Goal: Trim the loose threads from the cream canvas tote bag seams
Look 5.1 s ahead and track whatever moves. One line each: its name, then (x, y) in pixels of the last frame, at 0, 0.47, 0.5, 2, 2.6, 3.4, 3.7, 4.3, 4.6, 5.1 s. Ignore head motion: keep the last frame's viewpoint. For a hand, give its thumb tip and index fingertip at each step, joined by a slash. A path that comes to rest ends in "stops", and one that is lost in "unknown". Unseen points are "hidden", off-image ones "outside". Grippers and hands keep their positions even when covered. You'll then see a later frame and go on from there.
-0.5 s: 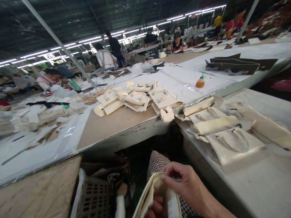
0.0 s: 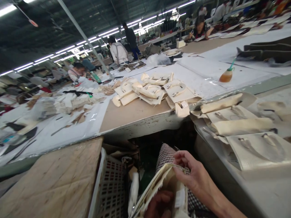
cream canvas tote bag: (161, 194) outside outside (171, 216) (173, 216) (174, 213) (172, 215) (172, 217) (172, 217) outside
right hand: (175, 167)/(174, 162) (178, 186)/(173, 184) (177, 188)/(173, 185) (180, 192)/(172, 193) (180, 191)/(172, 191) (179, 189)/(169, 190) (178, 194)/(169, 196) (175, 193)/(166, 193) (176, 193)/(166, 196) (164, 201)/(167, 205)

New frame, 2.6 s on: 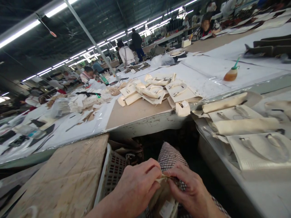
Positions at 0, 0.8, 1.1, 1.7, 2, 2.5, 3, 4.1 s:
cream canvas tote bag: (163, 199) (163, 196) (162, 198) (161, 199) (162, 200) (157, 205) (147, 205) outside
left hand: (154, 182)/(160, 183) (153, 177)/(154, 185) (152, 180)/(151, 187) (151, 179)/(155, 187) (149, 180)/(150, 189) (150, 189)/(154, 183) (131, 212)/(133, 198) (143, 206)/(140, 213)
right hand: (171, 180)/(164, 179) (170, 179)/(161, 179) (169, 182)/(161, 183) (167, 181)/(159, 181) (168, 181)/(159, 184) (156, 186)/(158, 190) (158, 181)/(154, 176) (151, 198)/(141, 199)

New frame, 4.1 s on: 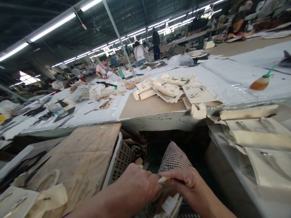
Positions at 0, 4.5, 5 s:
cream canvas tote bag: (166, 200) (165, 153) (163, 149)
left hand: (157, 187)/(153, 192) (152, 149)/(153, 149) unknown
right hand: (166, 181)/(157, 180) (180, 155)/(172, 141) (170, 140)/(164, 139)

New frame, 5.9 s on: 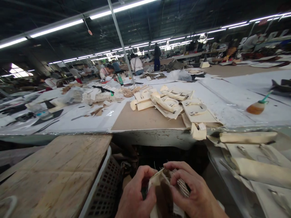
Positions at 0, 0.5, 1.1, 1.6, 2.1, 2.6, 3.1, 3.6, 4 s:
cream canvas tote bag: (162, 195) (161, 202) (166, 202) (166, 202) (164, 203) (164, 202) (166, 199) stops
left hand: (153, 185)/(155, 182) (153, 187)/(155, 187) (154, 190)/(158, 196) (157, 190)/(160, 197) (157, 185)/(161, 185) (157, 182)/(161, 186) (155, 182)/(161, 189) (157, 181)/(156, 192) (156, 180)/(157, 179)
right hand: (177, 186)/(174, 189) (179, 194)/(177, 202) (170, 178)/(167, 169) (172, 178)/(172, 180) (174, 182)/(173, 187) (171, 178)/(170, 183) (173, 176)/(169, 180) (171, 176)/(166, 177) (170, 175)/(167, 178)

